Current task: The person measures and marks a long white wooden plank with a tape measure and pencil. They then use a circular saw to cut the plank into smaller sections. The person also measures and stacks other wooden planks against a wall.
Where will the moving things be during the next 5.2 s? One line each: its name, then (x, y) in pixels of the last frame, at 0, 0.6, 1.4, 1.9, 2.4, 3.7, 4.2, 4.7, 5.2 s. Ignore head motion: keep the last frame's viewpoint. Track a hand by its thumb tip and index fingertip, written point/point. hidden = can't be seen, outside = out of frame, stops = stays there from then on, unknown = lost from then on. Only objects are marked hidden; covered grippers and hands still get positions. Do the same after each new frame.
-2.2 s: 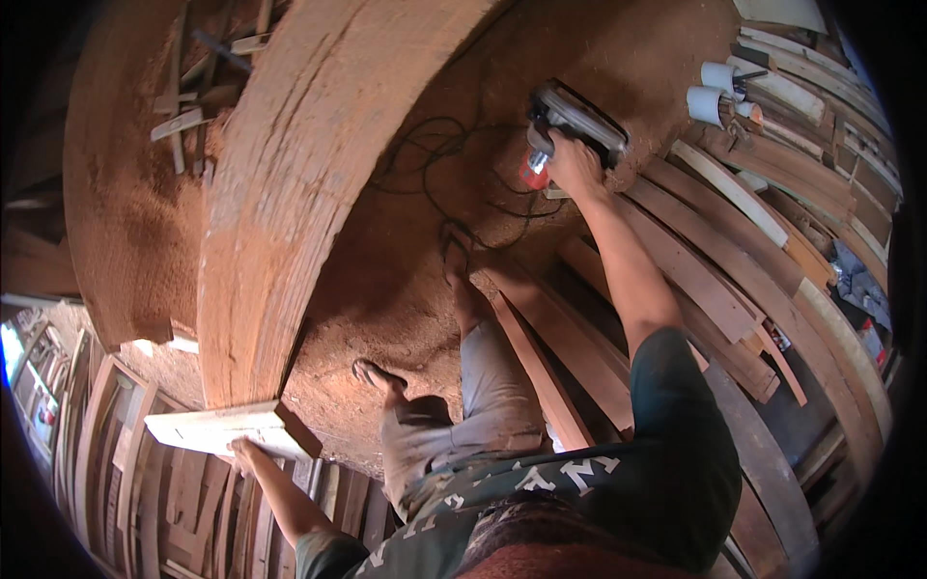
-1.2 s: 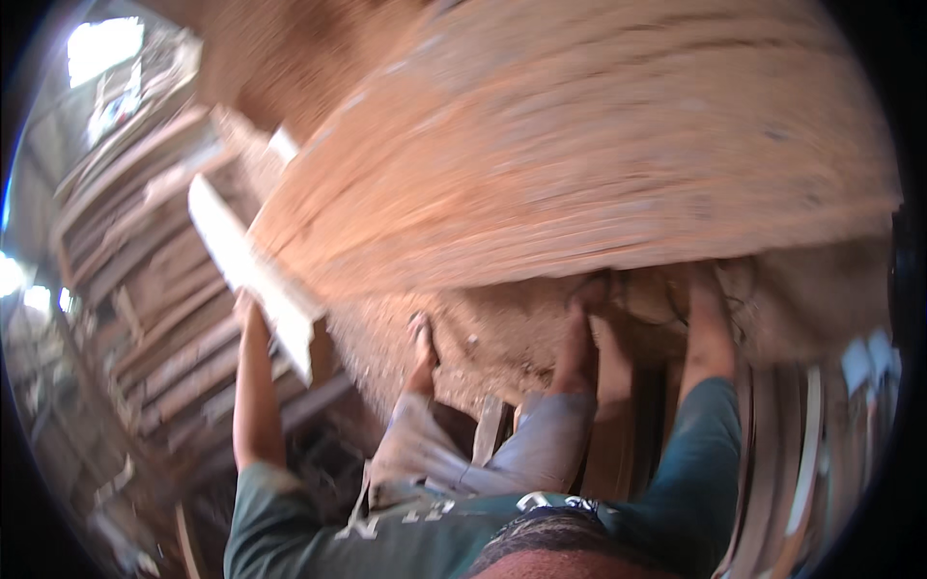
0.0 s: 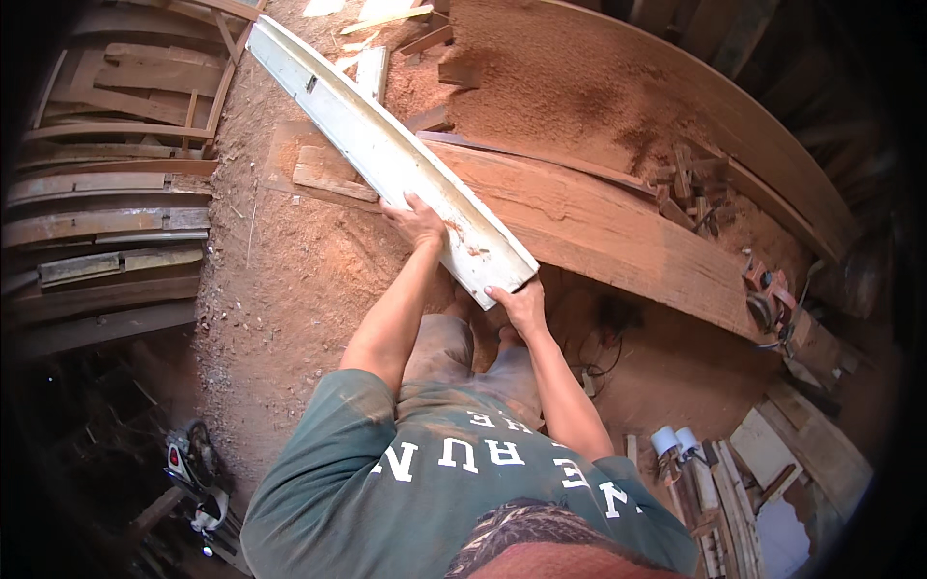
long white wooden plank: (398, 166) (369, 157) (362, 158) (368, 161) (440, 191) (372, 197) (323, 165) (292, 148) (335, 173)
short white wooden offcut: (372, 75) (372, 75) (372, 75) (372, 75) (372, 75) (372, 75) (372, 75) (378, 109) (365, 83)
left hand: (409, 191)/(383, 199) (382, 168)/(385, 186) (390, 262)/(382, 265) (371, 236)/(359, 236) (381, 211)/(359, 207) (272, 154)/(251, 163) (279, 148)/(253, 155) stops
right hand: (490, 287)/(509, 264) (542, 251)/(536, 221) (455, 236)/(457, 168) (459, 234)/(451, 174) (591, 283)/(589, 227) (428, 136)/(440, 134) (396, 66)/(402, 52) (378, 74)/(397, 56) (359, 58)/(376, 45)

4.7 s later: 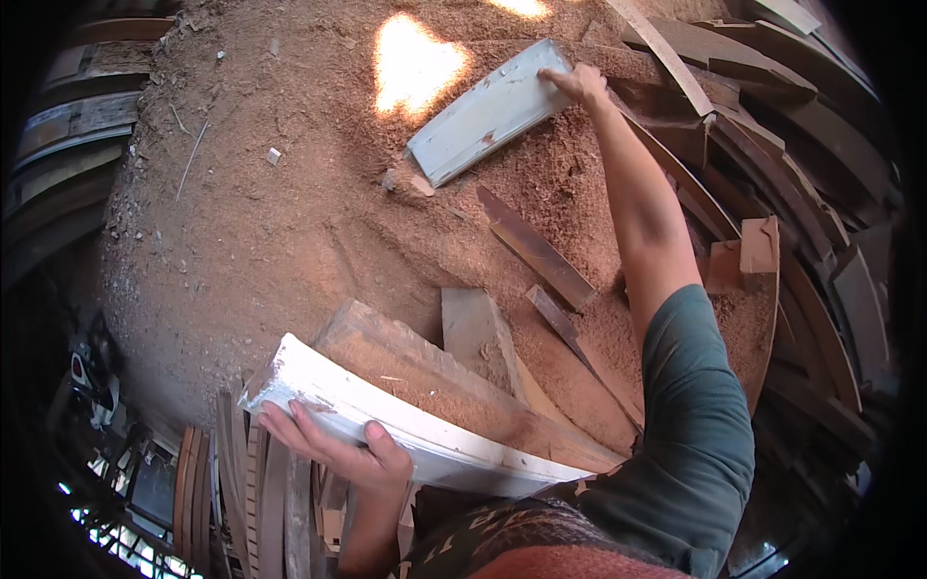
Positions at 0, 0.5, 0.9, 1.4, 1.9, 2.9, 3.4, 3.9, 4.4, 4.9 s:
long white wooden plank: (406, 434) (444, 429) (465, 414) (466, 394) (499, 410) (522, 387) stops
short white wooden offcut: (490, 113) (543, 152) (840, 202) (827, 181) (827, 181) hidden hidden hidden hidden hidden
black and yellow tape measure: hidden hidden hidden hidden hidden hidden (642, 498) (642, 498) (642, 498) (639, 476)
left hand: (368, 422)/(288, 399) (363, 398)/(288, 383) (356, 366)/(286, 353) (349, 352)/(278, 338) (493, 436)/(478, 419) (451, 467)/(439, 448) (453, 471)/(433, 449) (472, 446)/(460, 425) (444, 470)/(430, 457) (515, 497)/(500, 481)
right hand: (540, 80)/(581, 67) (604, 184)/(639, 164) unknown

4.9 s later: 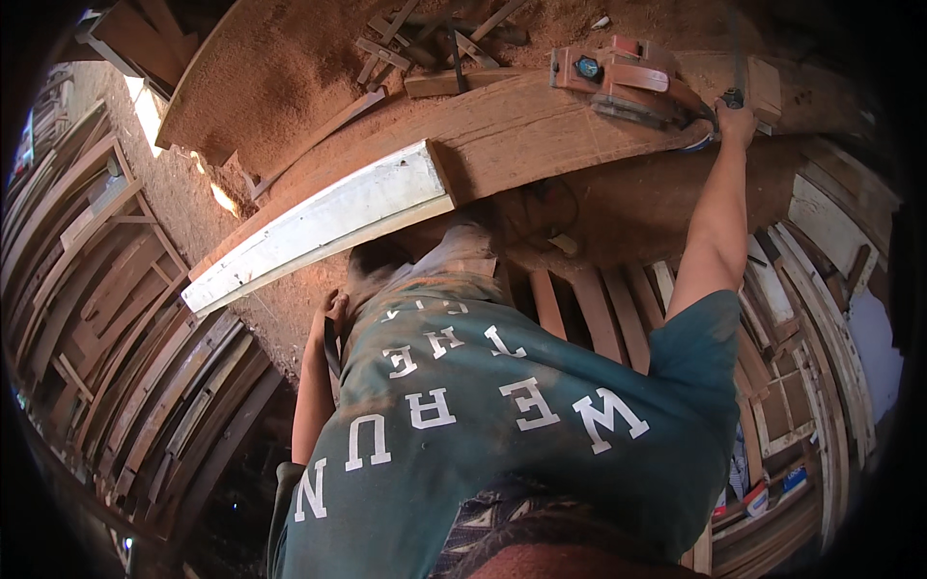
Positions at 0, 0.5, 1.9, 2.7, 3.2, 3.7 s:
black and yellow tape measure: (733, 98) (690, 168) (273, 264) (316, 233) (240, 281) (233, 287)
left hand: (345, 293)/(337, 289) (433, 246)/(420, 208) (267, 279)/(260, 276) (284, 254)/(283, 251) (245, 277)/(240, 277) (237, 282)/(231, 283)
right hand: (715, 97)/(742, 102) (676, 161)/(694, 151) (496, 133)/(498, 125) (524, 144)/(528, 136) (118, 465)/(93, 422) (139, 477)/(136, 459)

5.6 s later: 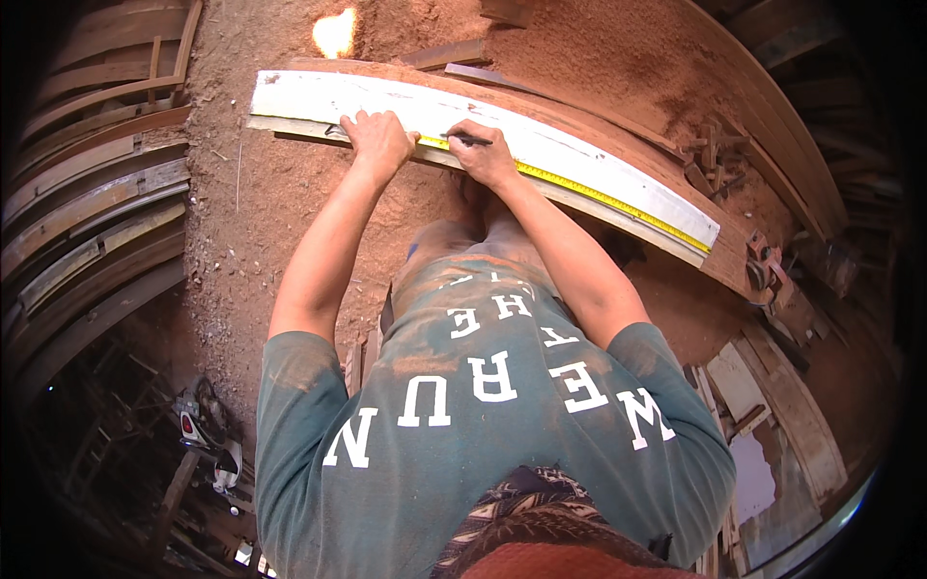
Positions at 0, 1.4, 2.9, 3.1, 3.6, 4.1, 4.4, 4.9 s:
long white wooden plank: (490, 138) (490, 138) (516, 149) (522, 167) (527, 163) (547, 159) (577, 163) (590, 166)
black and yellow tape measure: (394, 138) (301, 160) (286, 186) (293, 181) (287, 160) (460, 150) (647, 196) (671, 211)
left hand: (415, 137)/(387, 130) (302, 136)/(287, 149) (286, 168)/(271, 170) (289, 167)/(279, 168) (294, 136)/(288, 138) (452, 147)/(433, 127) (606, 196)/(609, 166) (640, 239)/(667, 186)
right hand: (454, 141)/(450, 135) (774, 158)/(820, 121) (557, 150)/(577, 117) (565, 167)/(587, 138) (565, 170)/(596, 145) (701, 226)/(727, 227) (761, 277)/(777, 275) (758, 288)/(763, 293)

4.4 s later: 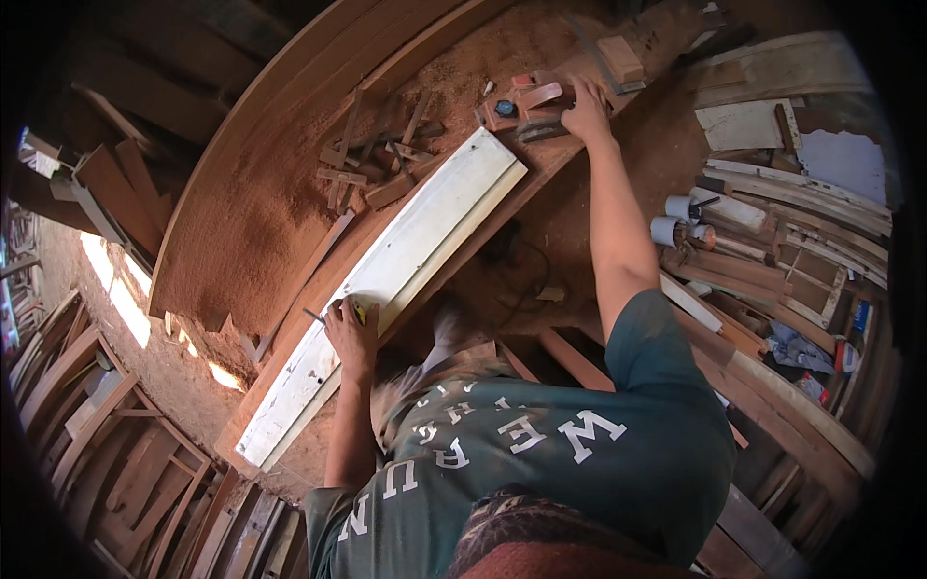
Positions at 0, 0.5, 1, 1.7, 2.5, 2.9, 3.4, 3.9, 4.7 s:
long white wooden plank: (369, 287) (392, 250) (406, 233) (404, 232) (312, 371) (312, 374) (310, 383) (316, 369) (313, 375)
black and yellow tape measure: (352, 311) (369, 295) (369, 295) (369, 295) (369, 295) (369, 295) (369, 295) (401, 261) (311, 225)
orange electric planer: (533, 107) (568, 99) (581, 105) stops
small brown wooden block: (620, 58) (620, 58) (614, 57) (638, 31) (387, 351) (372, 401) (345, 397) stops
left hand: (373, 313)/(347, 300) (431, 288)/(387, 239) (422, 292)/(383, 245) (444, 274)/(423, 210) (315, 432)/(278, 397) (299, 436)/(275, 395) (290, 440)/(266, 399) (300, 433)/(266, 402) (286, 427)/(250, 405)
right hand: (565, 107)/(570, 79) (585, 109)/(598, 101) (608, 76)/(638, 65) (640, 51)/(666, 54) (403, 381)/(411, 348) (387, 425)/(397, 388) (336, 396)/(362, 363) (387, 280)/(412, 246) (367, 382)/(381, 370)

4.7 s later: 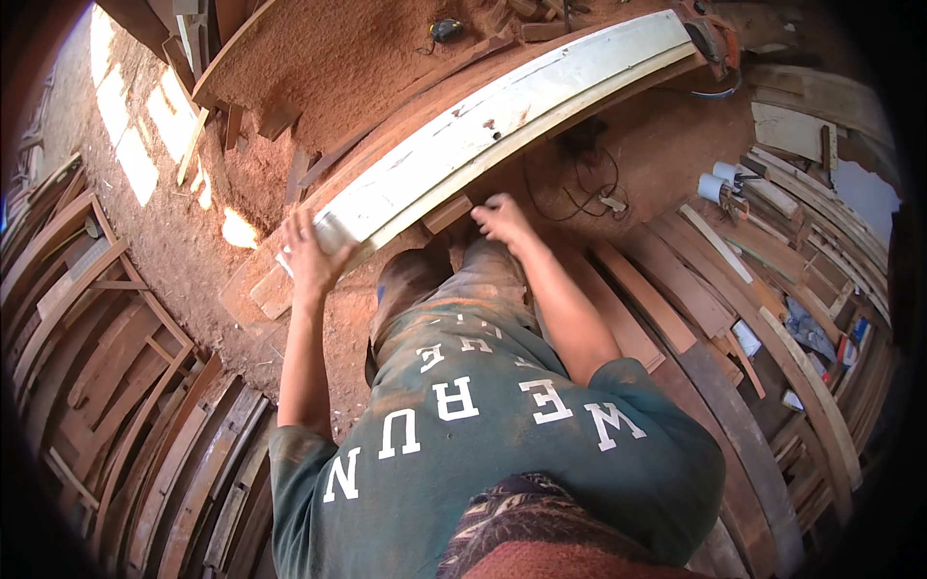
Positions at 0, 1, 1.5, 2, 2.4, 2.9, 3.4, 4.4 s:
long white wooden plank: (478, 133) (496, 111) (481, 102) (502, 89) (499, 103) (478, 120) (479, 124) (478, 128)
red circular saw: (579, 138) (579, 138) (587, 140) (595, 142) (587, 190) (549, 267) (498, 250) (477, 235)
left hand: (349, 246)/(308, 210) (419, 154)/(381, 136) (398, 155)/(364, 149) (402, 156)/(366, 150) (411, 147)/(381, 130) (335, 204)/(311, 199) stops
right hand: (476, 203)/(488, 198) (528, 209)/(531, 211) (554, 164)/(557, 164) (571, 163)/(574, 157) (576, 189)/(579, 190) (555, 281)/(557, 267) (502, 268)/(508, 259) (480, 265)/(487, 257)

